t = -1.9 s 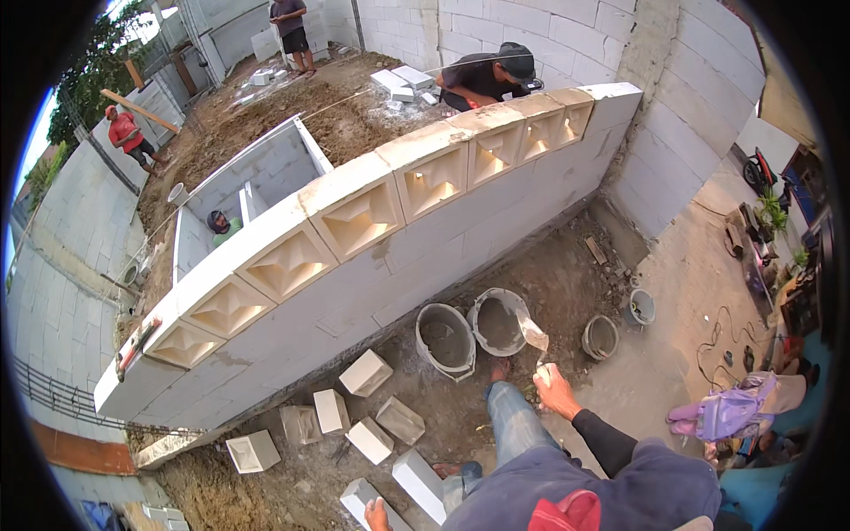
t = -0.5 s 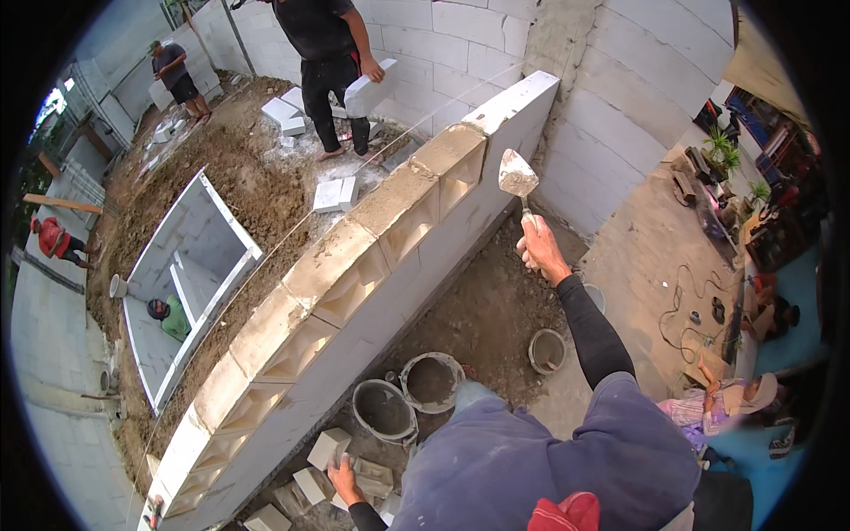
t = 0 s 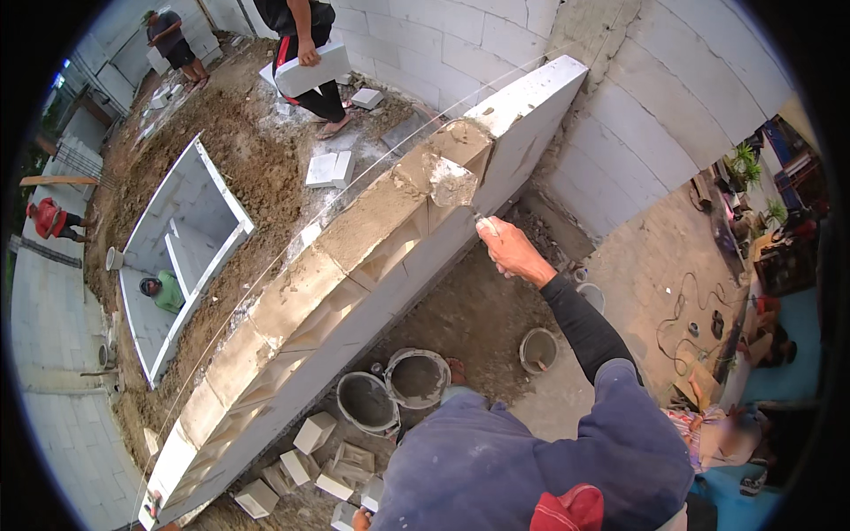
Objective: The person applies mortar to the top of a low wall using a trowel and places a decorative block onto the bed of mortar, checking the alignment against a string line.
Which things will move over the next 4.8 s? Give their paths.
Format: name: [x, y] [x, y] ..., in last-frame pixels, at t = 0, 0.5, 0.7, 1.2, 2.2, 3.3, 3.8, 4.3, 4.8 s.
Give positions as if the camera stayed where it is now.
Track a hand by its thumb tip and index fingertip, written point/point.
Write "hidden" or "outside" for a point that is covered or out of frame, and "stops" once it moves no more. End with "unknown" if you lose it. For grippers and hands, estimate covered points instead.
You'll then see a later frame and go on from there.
metal trowel with wooden handle: [464, 196] [520, 150] [446, 217] [506, 144] [436, 194] [378, 259] [478, 173] [300, 331] [245, 420]
left hand: [362, 497]/[358, 495] [345, 472]/[336, 469] [361, 483]/[354, 482] [358, 467]/[350, 466] [385, 494]/[379, 497] [377, 508]/[376, 508] [376, 513]/[375, 513] [369, 508]/[367, 507] [389, 525]/[389, 524]
right hand: [486, 219]/[492, 233] [517, 186]/[516, 203] [468, 232]/[473, 245] [504, 174]/[508, 193] [450, 220]/[457, 233] [393, 283]/[406, 293] [485, 198]/[491, 212] [320, 349]/[339, 349] [280, 422]/[294, 409]

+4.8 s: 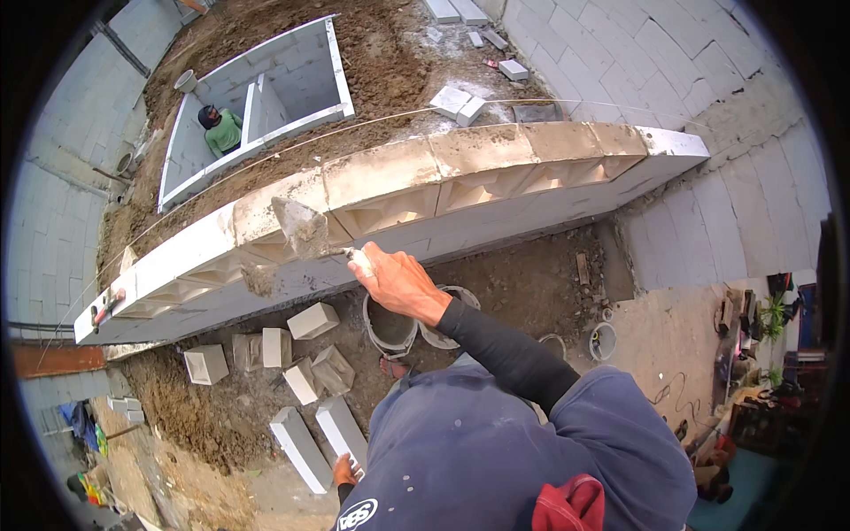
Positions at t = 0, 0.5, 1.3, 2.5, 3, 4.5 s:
metal trowel with wooden handle: [321, 242] [545, 175] [616, 162] [622, 176] [557, 184] [494, 195]
left hand: [345, 449]/[342, 448] [325, 409]/[318, 407] [349, 406]/[338, 404] [354, 393]/[341, 392] [341, 407]/[336, 402] [347, 424]/[339, 424]
right hand: [368, 261]/[384, 258] [563, 200]/[561, 217] [620, 186]/[615, 203] [621, 202]/[614, 217] [568, 216]/[565, 223] [512, 227]/[515, 238]

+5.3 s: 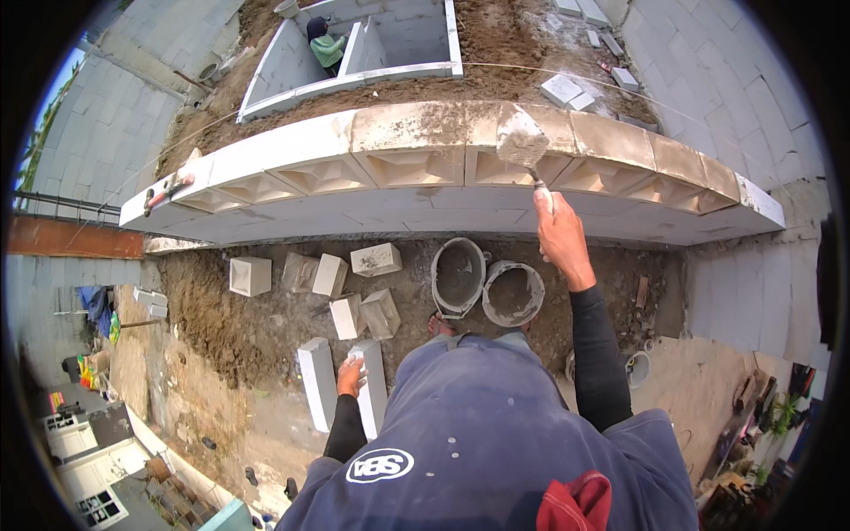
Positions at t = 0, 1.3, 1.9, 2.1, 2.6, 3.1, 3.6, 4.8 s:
metal trowel with wooden handle: [529, 157] [464, 135] [397, 160] [450, 144] [637, 189] [612, 173] [691, 182] [751, 236]
left hand: [361, 358]/[354, 355] [345, 371]/[341, 370] [345, 362]/[339, 361] [347, 374]/[344, 374] [349, 342]/[346, 340] [362, 307]/[357, 305] [401, 315]/[392, 310] [436, 307]/[421, 303]
right hand: [553, 192]/[554, 209] [480, 175]/[486, 191] [416, 195]/[432, 202] [435, 187]/[449, 200] [613, 204]/[593, 212] [612, 199]/[601, 222] [694, 208]/[680, 225] [742, 249]/[730, 257]

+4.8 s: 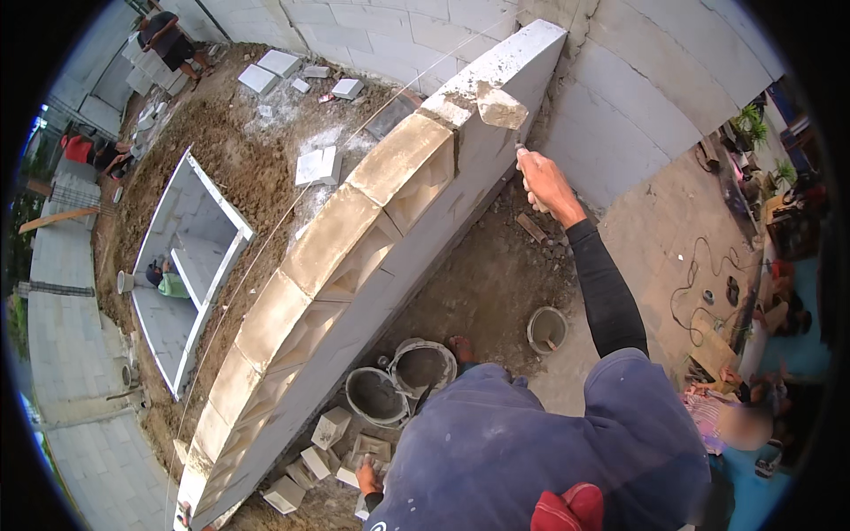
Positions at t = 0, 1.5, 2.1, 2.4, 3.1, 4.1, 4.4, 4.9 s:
metal trowel with wooden handle: [511, 123] [477, 182] [482, 201] [482, 194] [484, 169] [478, 148] [480, 201] [481, 195]
left hand: [366, 454]/[362, 453] [427, 403]/[413, 405] [466, 437]/[461, 440] [446, 424]/[440, 428] [461, 426]/[455, 430] [467, 418]/[464, 424] [462, 423]/[457, 426] [455, 429]/[449, 431]
right hand: [514, 155]/[516, 175] [502, 197]/[507, 191] [507, 206]/[511, 198] [502, 201]/[508, 194] [505, 185]/[509, 178] [508, 171]/[510, 168] [506, 205]/[510, 199] [504, 200]/[511, 195]

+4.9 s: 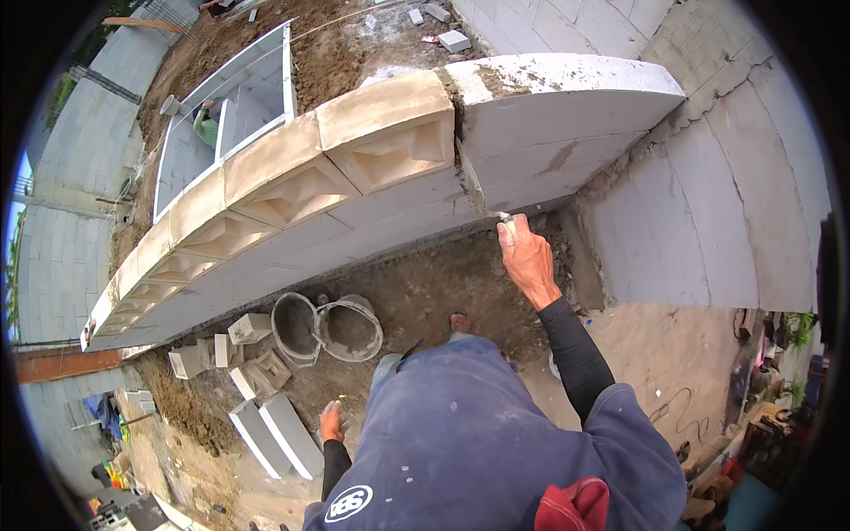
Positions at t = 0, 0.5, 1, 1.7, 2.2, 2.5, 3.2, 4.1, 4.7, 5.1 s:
metal trowel with wooden handle: [481, 200] [498, 190] [486, 147] [656, 187] [669, 159] [541, 140] [737, 153] [460, 21] [435, 58] [432, 66]
left hand: [338, 400]/[335, 398] [331, 373]/[320, 368] [355, 173]/[315, 108] [377, 163]/[341, 99] [445, 90]/[423, 84] [415, 81]/[392, 69] [448, 121]/[410, 86] [472, 150]/[458, 116] [475, 147]/[466, 116] [474, 147]/[466, 118]
right hand: [500, 221]/[514, 221] [532, 231]/[538, 222] [519, 181]/[524, 176] [691, 236]/[682, 244] [712, 170]/[711, 184] [593, 138]/[604, 158] [785, 157]/[786, 185] outside [470, 32]/[456, 38] [467, 41]/[455, 44]

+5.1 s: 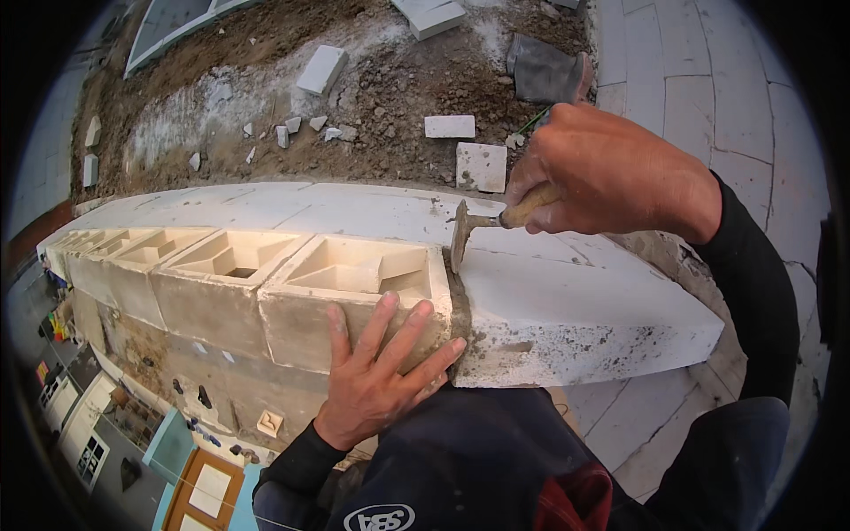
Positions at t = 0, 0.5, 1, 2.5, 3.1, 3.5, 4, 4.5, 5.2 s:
metal trowel with wooden handle: [481, 224] [505, 231] [565, 296] [563, 301] [588, 307] [555, 296] [517, 263] [498, 247] [491, 238]
left hand: [443, 376]/[459, 344] [444, 379]/[460, 351] [442, 374]/[462, 348] [441, 374]/[444, 352] [450, 381]/[473, 357] [444, 379]/[454, 365] [440, 378]/[444, 367] stops
right hand: [567, 228]/[551, 205] [598, 230]/[568, 189] [686, 326]/[653, 284] [703, 360]/[689, 285] [676, 353]/[668, 294] [666, 340]/[648, 278] [616, 291]/[585, 253] [590, 267]/[563, 236] [573, 248]/[550, 219]

